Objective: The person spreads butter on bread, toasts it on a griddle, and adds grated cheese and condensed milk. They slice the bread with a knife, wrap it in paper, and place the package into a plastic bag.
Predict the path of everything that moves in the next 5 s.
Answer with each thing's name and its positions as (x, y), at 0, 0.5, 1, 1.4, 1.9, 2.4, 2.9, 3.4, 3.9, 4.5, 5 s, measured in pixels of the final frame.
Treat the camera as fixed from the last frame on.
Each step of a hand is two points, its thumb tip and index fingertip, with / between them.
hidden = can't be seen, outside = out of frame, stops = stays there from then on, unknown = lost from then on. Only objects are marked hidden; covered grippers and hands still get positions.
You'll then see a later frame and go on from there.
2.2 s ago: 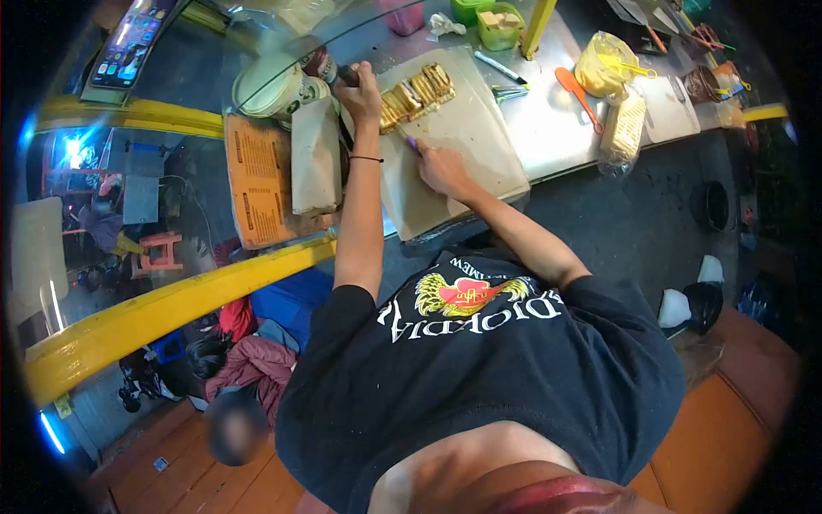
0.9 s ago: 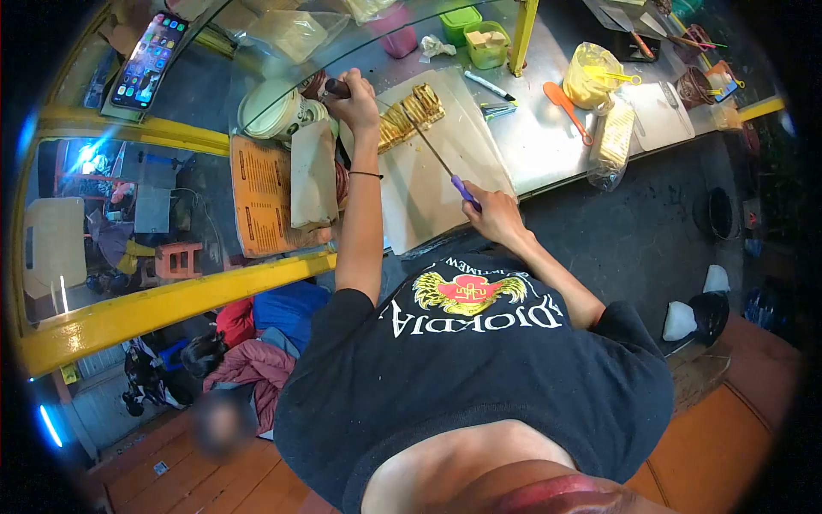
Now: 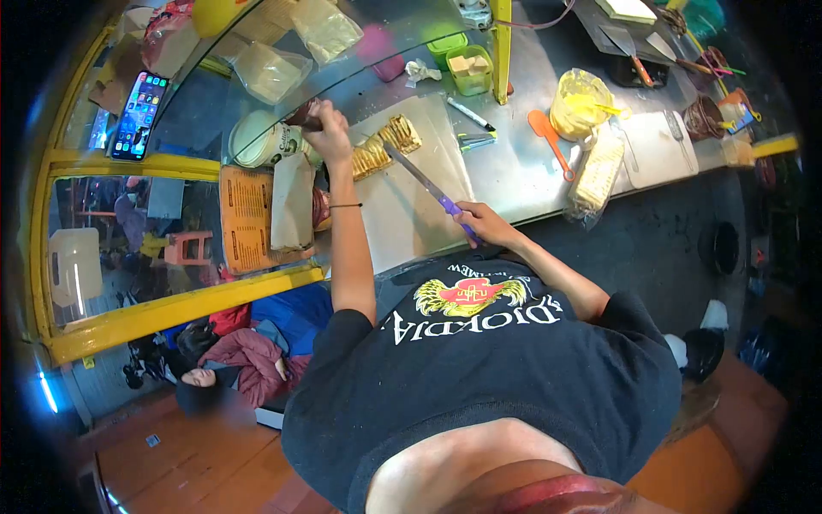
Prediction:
purple-handled knife: (430, 188) (516, 177) (550, 169) (550, 169) (550, 169) (550, 169) (550, 169) (550, 169) (550, 169) hidden hidden
wooden-handled carving fork: (315, 123) (521, 211) (523, 168) stops
plastic butter tub: (579, 104) (579, 104) (579, 104) (570, 101) (591, 102) (591, 105) (596, 101) (587, 102) (623, 95) stops
yellow plastic spreader: (601, 108) (601, 108) (601, 108) (596, 99) (601, 100) (606, 113) (611, 110) (632, 76) (663, 15) (650, 7) (638, 19)
metal spatula with orange-brown handle: (632, 57) (632, 57) (632, 57) (632, 57) (632, 57) (632, 57) (632, 57) (632, 57) (630, 44) (623, 11) (631, 15)
left hand: (324, 97)/(327, 118) (567, 230)/(580, 204) (605, 200)/(609, 206) (599, 131)/(567, 115) (607, 128)/(580, 103) (603, 132)/(574, 106) (611, 126)/(580, 102) (598, 126)/(575, 107) (643, 56)/(647, 71) (646, 23)/(632, 33) (653, 20)/(637, 29)
right hand: (457, 215)/(453, 217) (547, 193)/(529, 202) (583, 174)/(574, 175) (618, 101)/(613, 90) (614, 80)/(609, 79) (629, 111)/(626, 115) (639, 106)/(635, 112) (669, 80)/(662, 83) (677, 23)/(674, 23) (662, 17)/(657, 18) (666, 30)/(660, 27)

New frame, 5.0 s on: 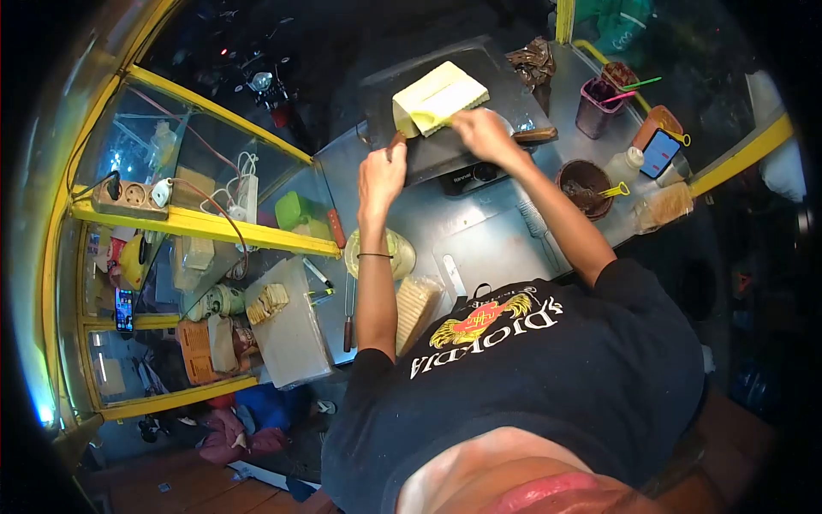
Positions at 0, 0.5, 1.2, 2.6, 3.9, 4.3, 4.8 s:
yellow plastic spreader: (429, 120) (419, 130) (463, 96) hidden hidden hidden (387, 253)
metal spatula with orange-brown handle: (402, 131) (395, 135) (401, 138) (425, 94) (383, 141) (413, 116) (423, 148)
metal spatula with dark brown handle: (516, 135) (516, 135) (516, 135) (515, 113) (529, 98) (481, 64) (503, 102)
left hand: (403, 137)/(399, 155) (395, 145)/(397, 169) (402, 146)/(400, 165) (429, 114)/(420, 122) (384, 152)/(391, 170) (414, 129)/(406, 147) (427, 165)/(436, 184)
right hand: (461, 115)/(459, 113) (449, 127)/(444, 120) (467, 122)/(465, 121) (529, 84)/(528, 89) (535, 74)/(532, 78) (490, 66)/(492, 62) (516, 98)/(513, 96)

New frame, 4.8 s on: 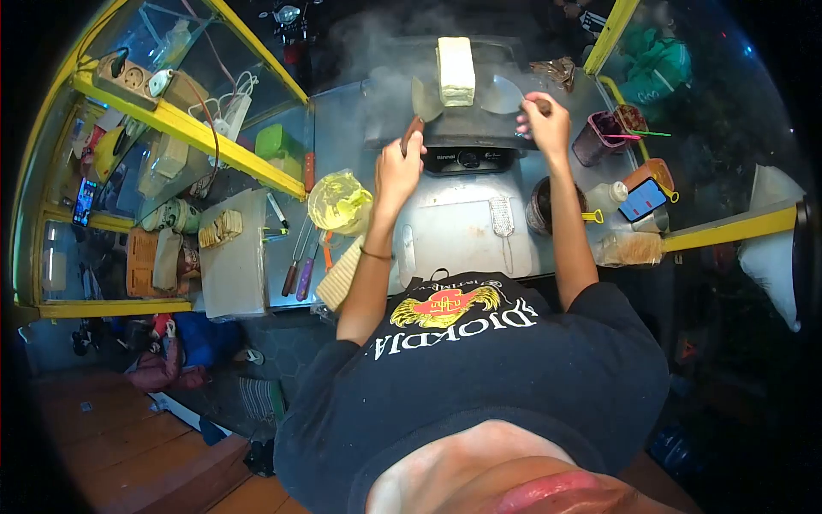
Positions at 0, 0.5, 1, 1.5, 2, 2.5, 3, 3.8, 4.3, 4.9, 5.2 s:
yellow plastic spreader: (352, 203) (352, 203) (326, 198) (341, 213) (395, 122) (460, 89) (475, 70) (463, 72) (467, 36) (377, 137) (358, 173)
metal spatula with orange-brown handle: (420, 114) (416, 130) (413, 144) (413, 144) (413, 144) (436, 123) (437, 127) (445, 123) (448, 122) (427, 137) (421, 134)
metal spatula with dark brown handle: (511, 99) (514, 121) stops
left hand: (419, 129)/(420, 152) (408, 221)/(416, 230) (340, 236)/(311, 226) (349, 237)/(315, 219) (369, 221)/(379, 217) (432, 145)/(435, 159) (442, 151)/(440, 165) (447, 146)/(447, 161) (453, 146)/(454, 157) (415, 157)/(433, 165) (343, 270)/(360, 268)
right hand: (525, 99)/(523, 96) (382, 175)/(396, 162) (331, 193)/(339, 186) (336, 206)/(337, 213) (419, 115)/(420, 120) (478, 82)/(477, 80) (495, 56)/(491, 56) (487, 58)/(484, 63) (486, 38)/(484, 39) (383, 129)/(390, 125) (246, 255)/(239, 243)

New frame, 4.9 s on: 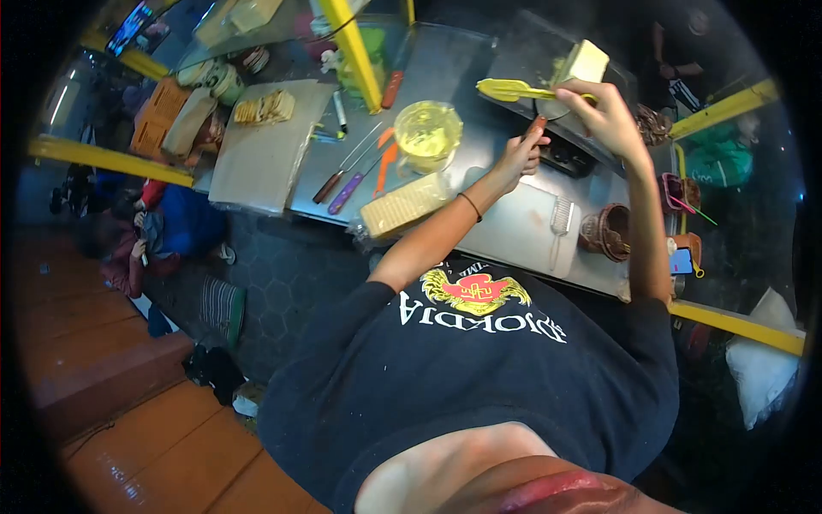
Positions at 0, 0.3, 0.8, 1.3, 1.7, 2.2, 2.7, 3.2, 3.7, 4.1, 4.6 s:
brown wrapping paper: (263, 149) (263, 149) (263, 149) (264, 152) (259, 139) (238, 148) (276, 138) (280, 150) stops
yellow plastic spreader: (520, 91) (479, 113) (420, 150) stops
left hand: (538, 128)/(545, 143) (439, 200)/(450, 205) (257, 188)/(269, 192) (214, 187)/(209, 184) (204, 173)/(208, 169) (204, 169)/(208, 158) (243, 156)/(237, 117) (245, 169)/(248, 133) (234, 147)/(246, 141) (280, 119)/(292, 116) (284, 124)/(286, 124)
right hand: (558, 92)/(556, 92) (360, 131)/(357, 114) (99, 326)/(110, 313) (244, 210)/(245, 210) (235, 180)/(231, 170) (199, 150)/(202, 143) (268, 151)/(252, 117) (273, 157)/(261, 129) (280, 120)/(290, 110) (263, 143)/(285, 131) (287, 136)/(294, 133)

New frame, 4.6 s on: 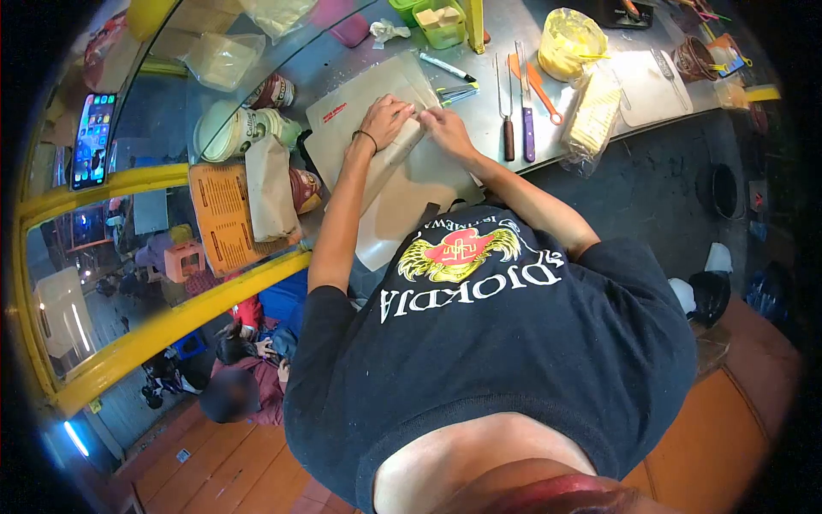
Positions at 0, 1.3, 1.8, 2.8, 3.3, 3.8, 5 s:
brown wrapping paper: (392, 152) (388, 140) (361, 141) (388, 137) (396, 138) (398, 139) (390, 144)
small stapler: (457, 94) (431, 108) (469, 92) (469, 92) (432, 104) (419, 100) (457, 93)
left hand: (410, 107)/(406, 108) (391, 128)/(391, 131) (347, 150)/(350, 148) (393, 86)/(393, 87) (408, 84)/(409, 87) (407, 91)/(393, 81) unknown
right hand: (420, 117)/(420, 112) (422, 112)/(411, 96) (412, 155)/(408, 143) (425, 96)/(420, 88) (434, 103)/(425, 88) (422, 103)/(416, 88) unknown

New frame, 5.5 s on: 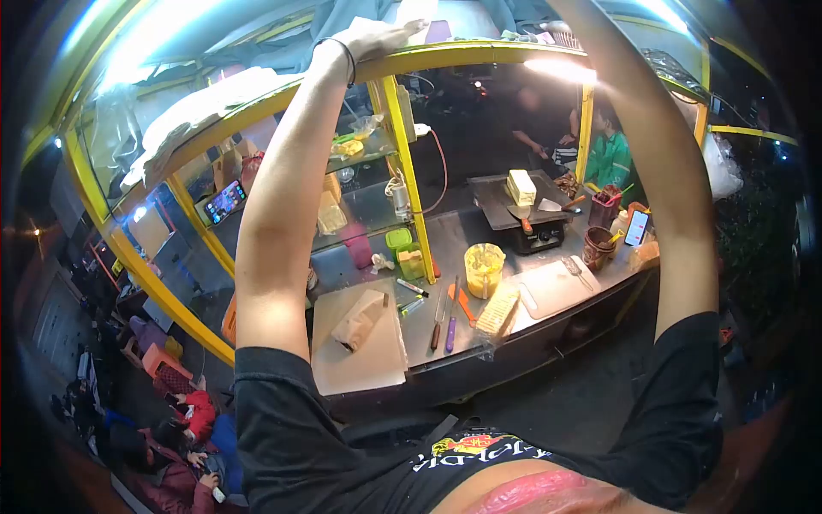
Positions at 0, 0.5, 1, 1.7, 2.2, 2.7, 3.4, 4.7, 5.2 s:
brown wrapping paper: (360, 320) hidden hidden hidden (366, 323) (449, 307) (651, 335) hidden hidden
white plastic bag: (414, 83) (446, 157) (476, 239) (321, 316) (312, 323) (360, 287) (647, 239) (693, 204) (626, 181)

